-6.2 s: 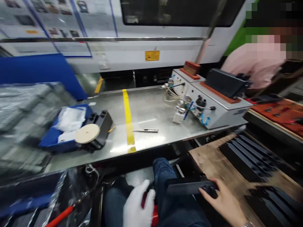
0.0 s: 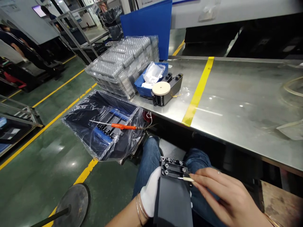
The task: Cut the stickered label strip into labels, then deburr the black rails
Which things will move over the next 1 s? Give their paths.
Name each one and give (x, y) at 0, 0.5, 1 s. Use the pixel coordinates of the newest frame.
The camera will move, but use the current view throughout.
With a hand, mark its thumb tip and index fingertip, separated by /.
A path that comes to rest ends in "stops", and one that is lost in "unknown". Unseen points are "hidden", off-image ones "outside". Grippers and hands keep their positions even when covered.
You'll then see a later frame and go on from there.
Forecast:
slim metal scraper knife: (192, 180) (192, 171) (178, 157)
right hand: (199, 185)/(189, 178) (200, 178)/(190, 170) (184, 165)/(178, 155)

